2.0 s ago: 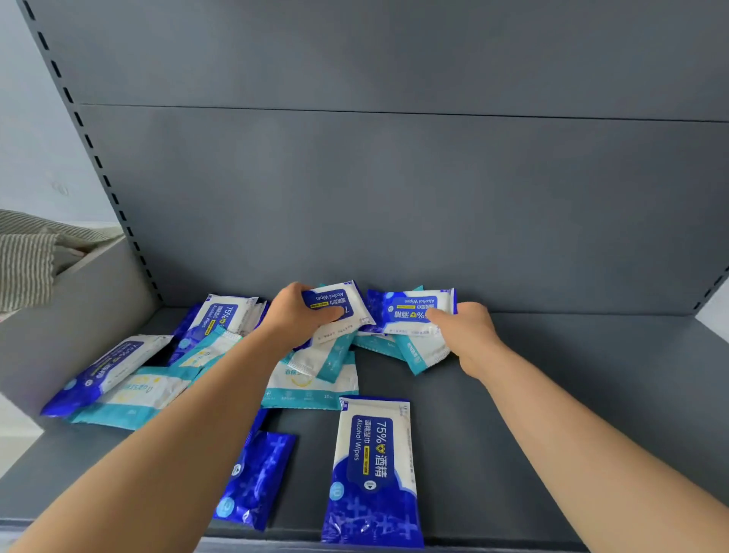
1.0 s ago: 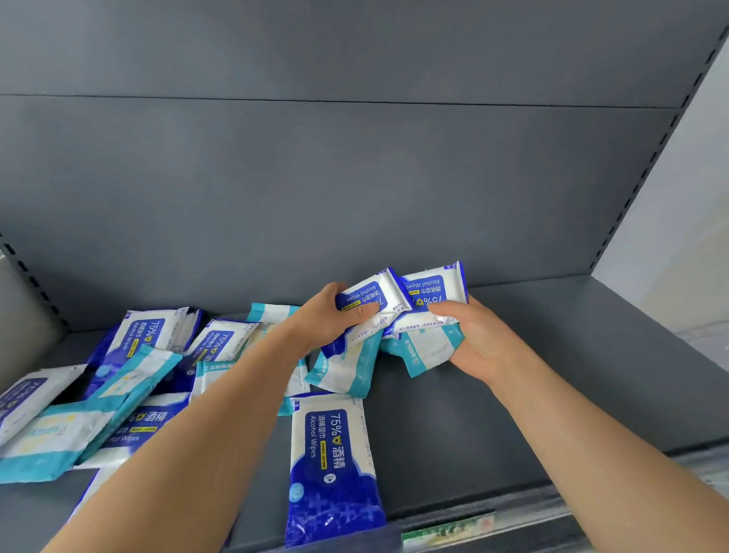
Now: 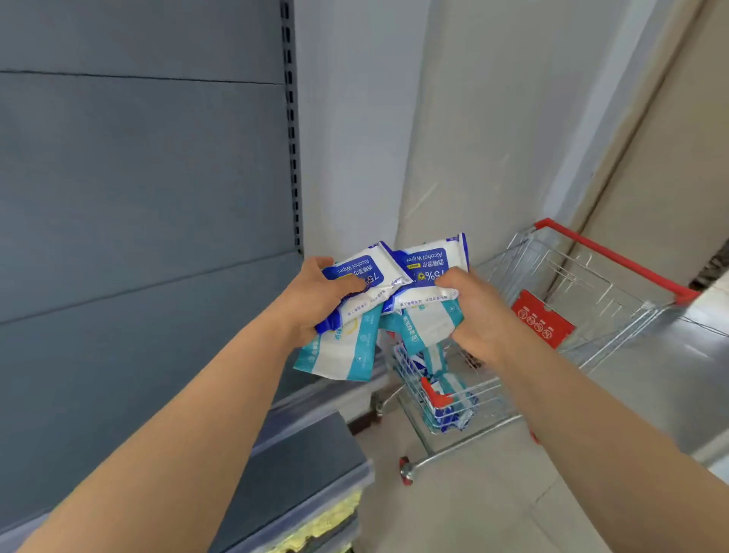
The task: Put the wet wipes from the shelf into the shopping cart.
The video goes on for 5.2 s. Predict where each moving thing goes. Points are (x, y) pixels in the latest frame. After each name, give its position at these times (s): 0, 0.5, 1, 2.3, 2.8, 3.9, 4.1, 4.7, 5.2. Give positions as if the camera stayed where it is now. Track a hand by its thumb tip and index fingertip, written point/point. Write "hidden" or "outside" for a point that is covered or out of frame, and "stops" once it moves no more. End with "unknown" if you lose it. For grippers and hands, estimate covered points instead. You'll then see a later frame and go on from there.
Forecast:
bunch of blue and teal wipe packs: (353, 308) (478, 308) (463, 327) (441, 375) (441, 375) hidden hidden hidden hidden
bunch of blue and teal wipe packs: (428, 290) (526, 297) (489, 317) (458, 336) (513, 301) hidden hidden hidden hidden
left hand: (368, 281)/(341, 268) (483, 296)/(459, 294) (462, 320)/(440, 319) (438, 343)/(432, 351) (435, 266)/(411, 267) outside outside outside outside
right hand: (432, 284)/(422, 266) (525, 296)/(524, 283) (492, 316)/(485, 309) (453, 339)/(446, 333) (437, 266)/(421, 253) outside outside outside outside

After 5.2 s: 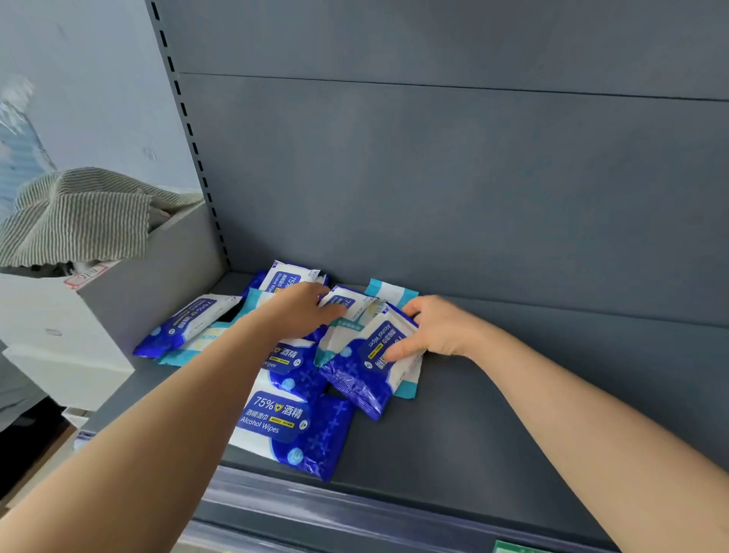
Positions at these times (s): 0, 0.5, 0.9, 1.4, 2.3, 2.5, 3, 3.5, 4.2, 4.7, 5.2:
blue alcohol wipes pack: (374, 356) (390, 298) (388, 300) (350, 274) (356, 334) (372, 342) (389, 313) (478, 343) (512, 364) outside outside
blue alcohol wipes pack: (186, 324) (186, 324) (186, 324) (186, 324) (272, 334) (275, 337) (329, 317) (413, 370) (450, 383) outside outside
left hand: (345, 306)/(326, 289) (338, 298)/(334, 313) (374, 297)/(347, 310) (333, 270)/(314, 270) (257, 325)/(271, 299) (264, 341)/(249, 312) (310, 292)/(307, 283) (439, 337)/(439, 340) (525, 356)/(448, 334) outside outside
right hand: (382, 362)/(396, 333) (398, 300)/(403, 292) (394, 302)/(399, 292) (355, 282)/(359, 268) (359, 346)/(375, 327) (373, 353)/(392, 333) (392, 323)/(410, 304) (482, 352)/(499, 334) (516, 371)/(512, 349) outside outside

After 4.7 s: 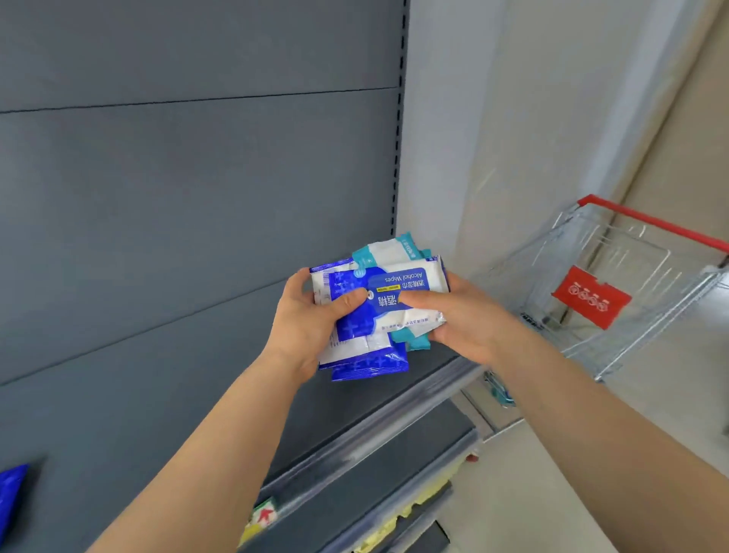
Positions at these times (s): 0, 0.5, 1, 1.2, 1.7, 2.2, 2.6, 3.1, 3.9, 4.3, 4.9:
blue alcohol wipes pack: (387, 296) (609, 250) (561, 267) (537, 279) (492, 319) (482, 330) (493, 320) (493, 320) hidden hidden hidden
blue alcohol wipes pack: (353, 340) (570, 287) (539, 298) (519, 311) hidden hidden hidden hidden hidden hidden hidden
left hand: (364, 291)/(325, 272) (591, 242)/(545, 235) (550, 260)/(532, 273) (528, 278)/(518, 282) (490, 321)/(481, 320) (479, 333)/(467, 341) (497, 289)/(486, 290) (528, 230)/(505, 224) (230, 431)/(176, 420) outside outside
right hand: (397, 298)/(392, 277) (622, 251)/(612, 242) (571, 265)/(568, 261) (545, 277)/(539, 274) (498, 318)/(493, 314) (487, 325)/(486, 323) (501, 282)/(491, 280) (528, 219)/(504, 208) (303, 335)/(259, 308) outside outside

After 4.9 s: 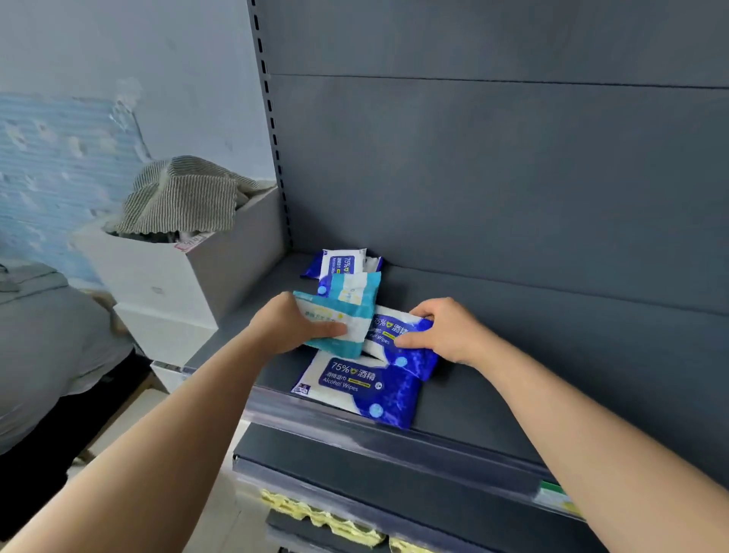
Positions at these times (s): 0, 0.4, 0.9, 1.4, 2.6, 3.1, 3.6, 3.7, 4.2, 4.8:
teal and white wipe packs: (334, 323) (365, 302) (326, 337) (323, 296) (400, 269) outside outside outside outside outside
blue alcohol wipes pack: (399, 340) (410, 347) (393, 347) (390, 278) (451, 277) outside hidden hidden outside outside
blue alcohol wipes pack: (358, 387) (358, 387) (358, 387) (363, 338) (415, 334) outside outside outside outside outside
left hand: (346, 328)/(310, 318) (371, 305)/(339, 286) (327, 339)/(320, 331) (330, 294)/(308, 276) (407, 269)/(390, 249) outside outside outside outside outside
right hand: (393, 347)/(407, 329) (406, 354)/(425, 347) (388, 387)/(403, 360) (392, 303)/(387, 289) (442, 286)/(445, 253) outside unknown

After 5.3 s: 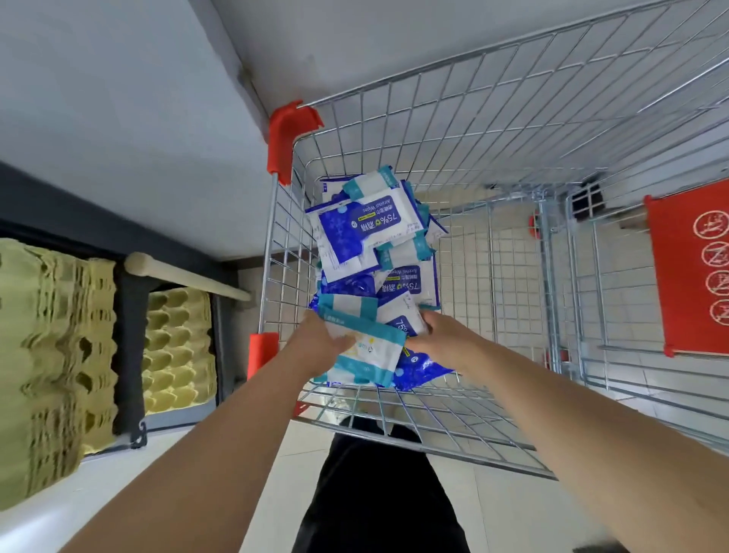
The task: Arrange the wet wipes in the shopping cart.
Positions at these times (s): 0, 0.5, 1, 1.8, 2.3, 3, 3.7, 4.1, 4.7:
blue alcohol wipes pack: (369, 222) (371, 220) (372, 238) (364, 265) (367, 263) (456, 206) (509, 223) (523, 218) (523, 220)
blue alcohol wipes pack: hidden hidden (328, 217) (330, 243) (333, 239) (430, 172) (488, 205) (505, 202) hidden
teal and white wipe packs: (360, 347) (366, 363) stops
blue alcohol wipes pack: (408, 339) (414, 343) (414, 343) (415, 343) (420, 302) (551, 251) (548, 231) stops
left hand: (351, 335)/(332, 320) (346, 236)/(327, 216) (349, 245)/(333, 238) (341, 272)/(332, 264) (347, 268)/(328, 258) (431, 206)/(406, 187) (499, 223)/(479, 213) (515, 214)/(493, 207) (371, 232)/(364, 223)
right hand: (402, 341)/(399, 327) (423, 238)/(421, 220) (415, 215)/(404, 213) (419, 325)/(422, 321) (432, 272)/(439, 277) (579, 220)/(572, 220) (573, 230)/(560, 230) (567, 228)/(566, 212) (461, 202)/(462, 195)

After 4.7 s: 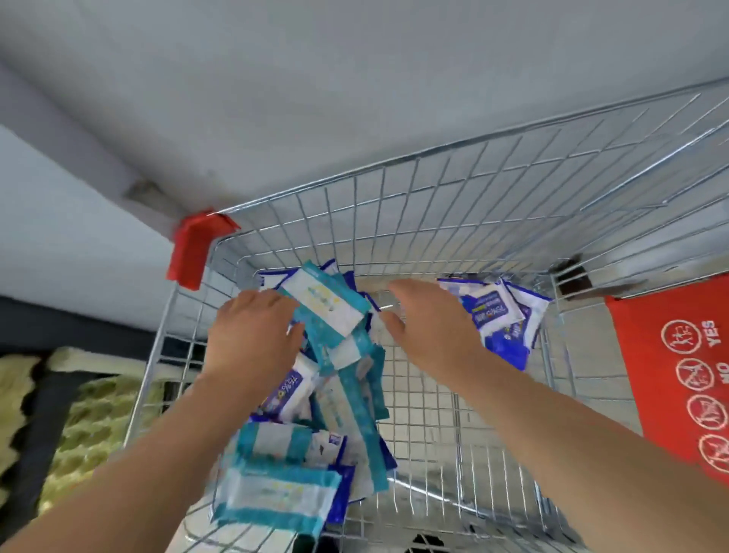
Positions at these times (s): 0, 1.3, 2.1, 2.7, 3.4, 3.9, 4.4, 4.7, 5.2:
teal and white wipe pack: (322, 301) (276, 356) (268, 467) (309, 433) (492, 453) (480, 457) stops
teal and white wipe pack: (344, 408) (340, 389) (363, 458) (384, 437) (545, 468) (539, 469) stops
blue alcohol wipes pack: (289, 388) (289, 388) (289, 388) (289, 388) (289, 388) (289, 388) (289, 388) (289, 375) (242, 383)
left hand: (290, 337)/(283, 327) (252, 348)/(250, 347) (248, 478)/(246, 439) (298, 448)/(301, 416) (476, 462)/(473, 426) (459, 386)/(451, 371) (287, 381)/(272, 350) (289, 393)/(271, 364) (238, 388)/(222, 371)
right hand: (385, 306)/(390, 296) (363, 395)/(364, 395) (373, 481)/(361, 462) (376, 462)/(356, 438) (549, 494)/(533, 467) (517, 402)/(517, 391) (351, 355)/(358, 320) (332, 354)/(341, 310) (304, 452)/(317, 425)

